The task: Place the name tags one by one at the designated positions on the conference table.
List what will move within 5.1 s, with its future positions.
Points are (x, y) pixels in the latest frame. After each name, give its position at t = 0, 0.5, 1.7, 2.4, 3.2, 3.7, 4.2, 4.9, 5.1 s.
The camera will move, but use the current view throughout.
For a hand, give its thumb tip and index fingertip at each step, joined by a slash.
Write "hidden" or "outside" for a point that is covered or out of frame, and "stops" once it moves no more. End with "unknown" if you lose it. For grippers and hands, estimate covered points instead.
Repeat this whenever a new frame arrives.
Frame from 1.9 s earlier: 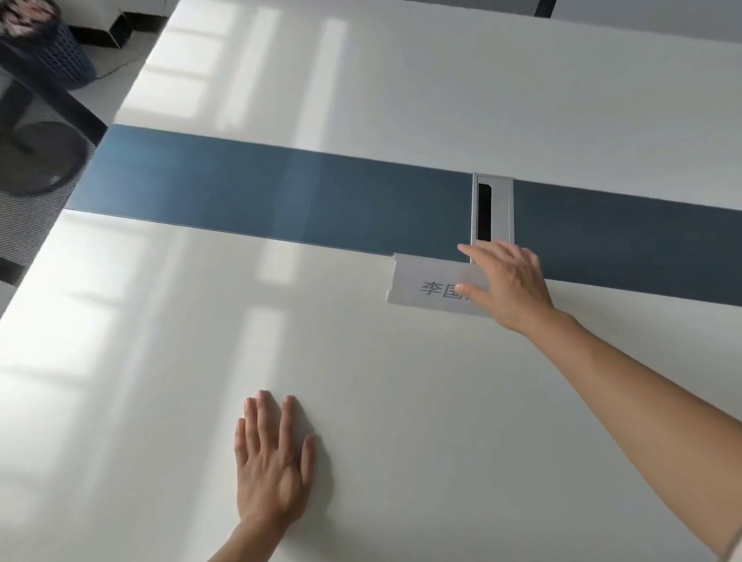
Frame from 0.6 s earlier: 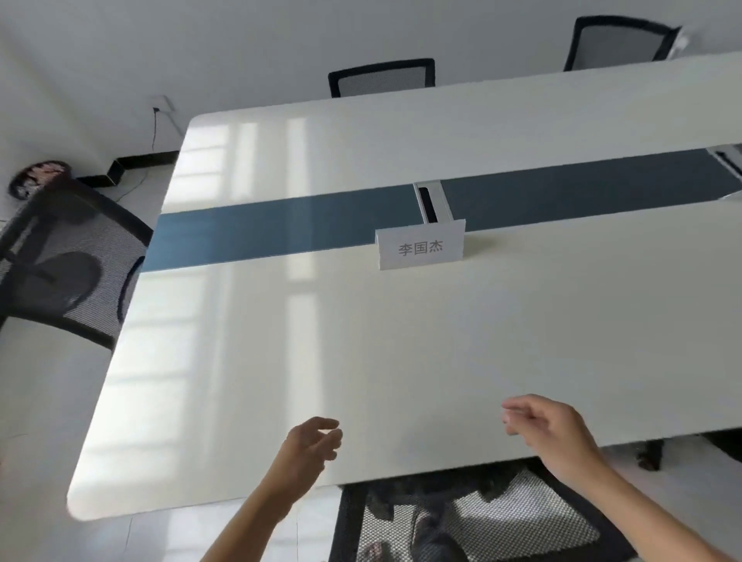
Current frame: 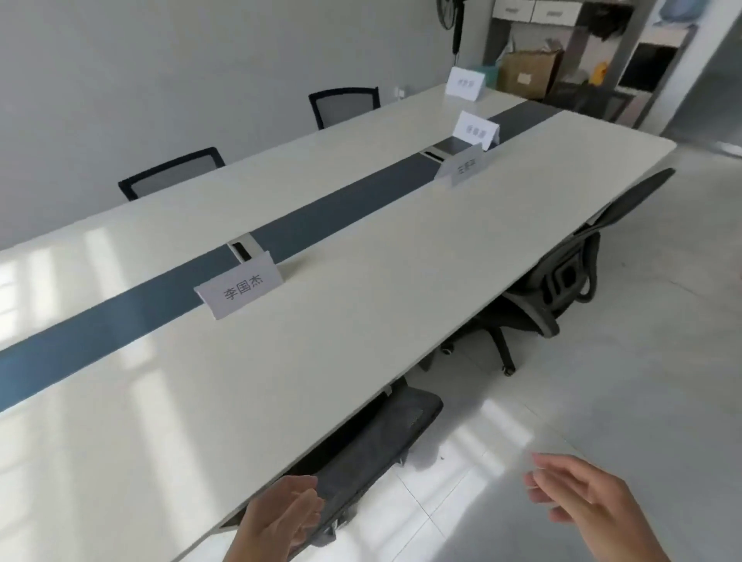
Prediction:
left hand: (317, 493)/(320, 490) (656, 434)/(628, 427) outside outside (733, 58)/(735, 57) (676, 10)/(667, 18) (602, 18)/(598, 21) (526, 19)/(523, 22) (518, 33)/(516, 34)
right hand: (538, 482)/(527, 470) outside outside outside outside (712, 18)/(709, 16) (615, 11)/(612, 10) (525, 12)/(521, 11) (504, 20)/(501, 19)

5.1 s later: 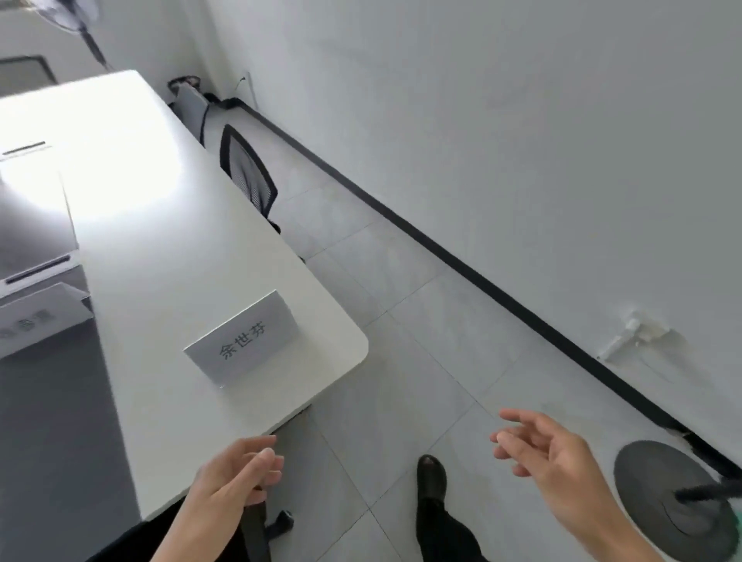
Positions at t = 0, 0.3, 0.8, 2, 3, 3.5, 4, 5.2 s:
name tag 余世芬: (242, 340) (242, 340) (242, 340) (198, 252) (302, 259) (315, 233) (387, 184) (285, 104)
name tag 李杰: hidden hidden hidden (204, 281) (238, 335) (216, 283) (300, 238) (231, 157)
left hand: (267, 454)/(281, 445) (266, 364)/(270, 357) (185, 354)/(187, 348) (138, 264)/(157, 264) (214, 351)/(204, 339) (173, 276)/(180, 285) (263, 234)/(266, 244) (210, 139)/(212, 150)
right hand: (500, 441)/(496, 421) (423, 305)/(416, 293) (302, 276)/(296, 267) (239, 213)/(247, 216) (313, 217)/(306, 225) (330, 193)/(322, 200) (407, 141)/(397, 160) (290, 74)/(287, 84)

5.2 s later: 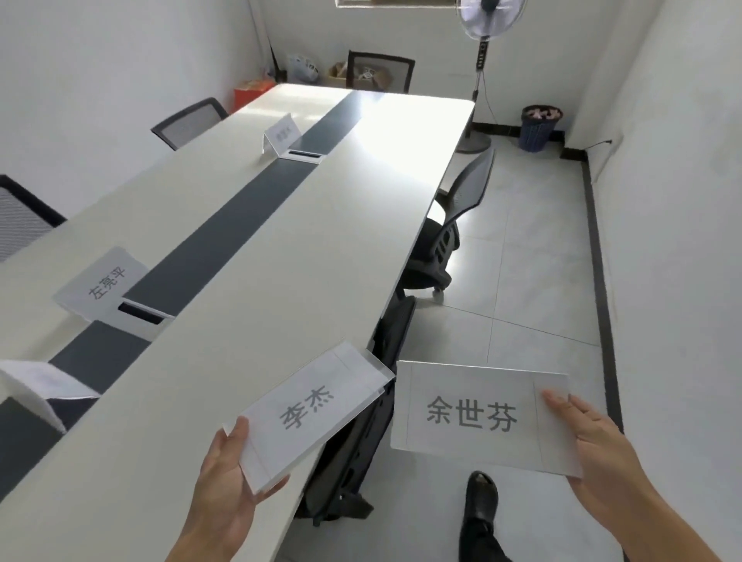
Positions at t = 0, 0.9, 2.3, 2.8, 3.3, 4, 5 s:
name tag 余世芬: (482, 417) (356, 207) (266, 215) (324, 165) (494, 114) (488, 56) (449, 59)
name tag 李杰: (311, 411) (243, 324) (185, 313) stops
left hand: (243, 419)/(258, 414) (214, 336)/(214, 340) (156, 318)/(137, 317) (294, 218)/(309, 228) (459, 166)/(450, 188) (457, 108)/(458, 123) (434, 113)/(428, 120)
right hand: (544, 395)/(523, 392) (380, 208)/(371, 221) (309, 218)/(308, 234) (363, 187)/(352, 194) (505, 153)/(502, 160) (503, 82)/(491, 94) (431, 93)/(427, 102)

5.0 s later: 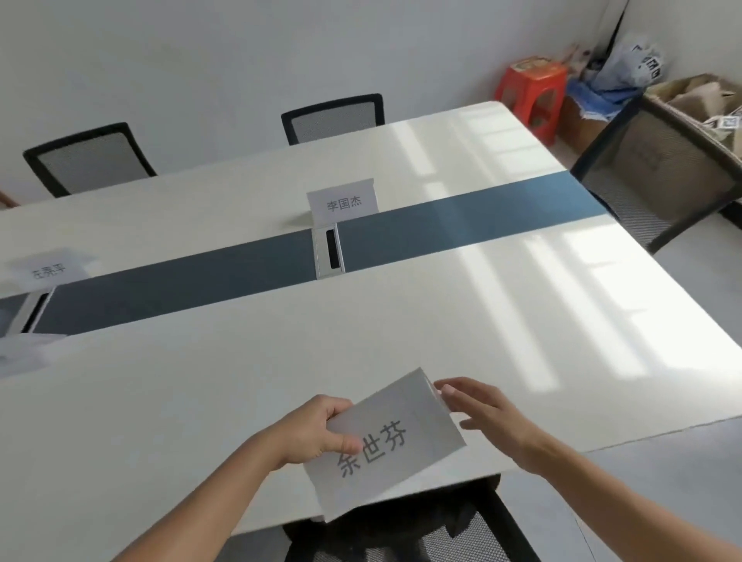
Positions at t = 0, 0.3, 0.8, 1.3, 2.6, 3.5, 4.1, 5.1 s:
name tag 余世芬: (380, 445) (360, 307) (359, 277) stops
left hand: (363, 450)/(362, 435) (349, 308)/(347, 294) (348, 276)/(346, 265) (356, 274)/(352, 262) outside unknown
right hand: (442, 390)/(430, 391) (459, 369)/(471, 343) (467, 387)/(481, 364) (468, 386)/(482, 365) (487, 521)/(479, 514) outside outside outside

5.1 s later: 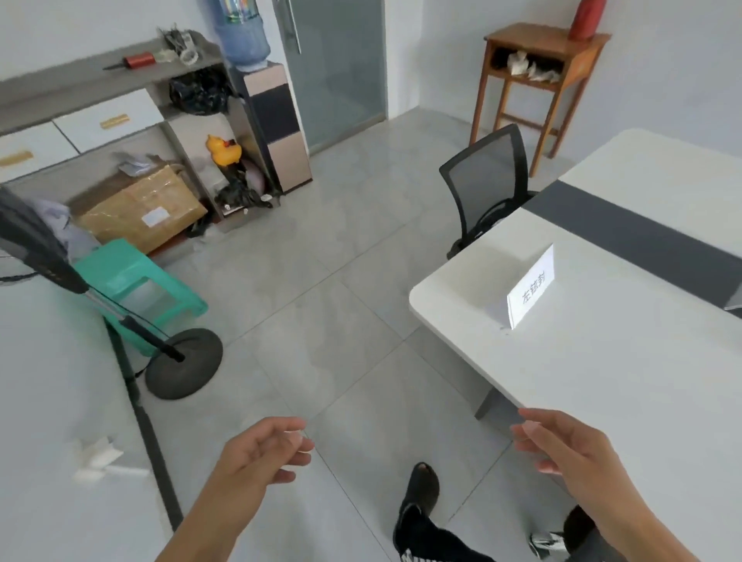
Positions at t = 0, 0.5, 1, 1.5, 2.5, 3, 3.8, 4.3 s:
name tag 左铉封: (531, 287) (531, 287) (531, 287) (519, 292) (419, 215) (385, 329) outside hidden
left hand: (292, 440)/(306, 432) (331, 242)/(332, 247) (375, 169)/(380, 171) (409, 173)/(414, 176) (407, 157)/(413, 165) (389, 250)/(400, 274) outside unknown
right hand: (529, 429)/(519, 419) (467, 265)/(462, 259) (467, 260)/(468, 258) (492, 288)/(519, 305) (411, 194)/(433, 197) (357, 315)/(397, 374) outside unknown

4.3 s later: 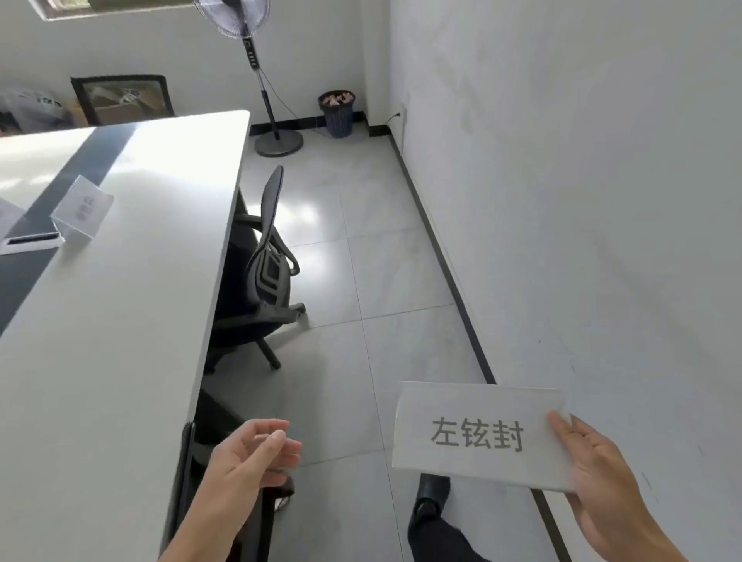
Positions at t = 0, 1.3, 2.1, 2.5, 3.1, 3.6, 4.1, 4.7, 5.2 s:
name tag 左铉封: (481, 435) (395, 70) (329, 25) (300, 21) (224, 15) (149, 12) (81, 31) (60, 44) (55, 60)
left hand: (281, 434)/(293, 429) (328, 72)/(329, 79) (274, 21)/(273, 27) (251, 26)/(250, 32) (196, 31)/(195, 34) (128, 25)/(127, 26) (93, 30)/(91, 33) (73, 44)/(71, 45) (71, 54)/(66, 55)
right hand: (549, 414)/(526, 413) (417, 65)/(412, 65) (344, 18)/(340, 21) (310, 14)/(309, 18) (226, 2)/(225, 6) outside (65, 11)/(68, 13) (36, 28)/(42, 28) (27, 55)/(18, 60)

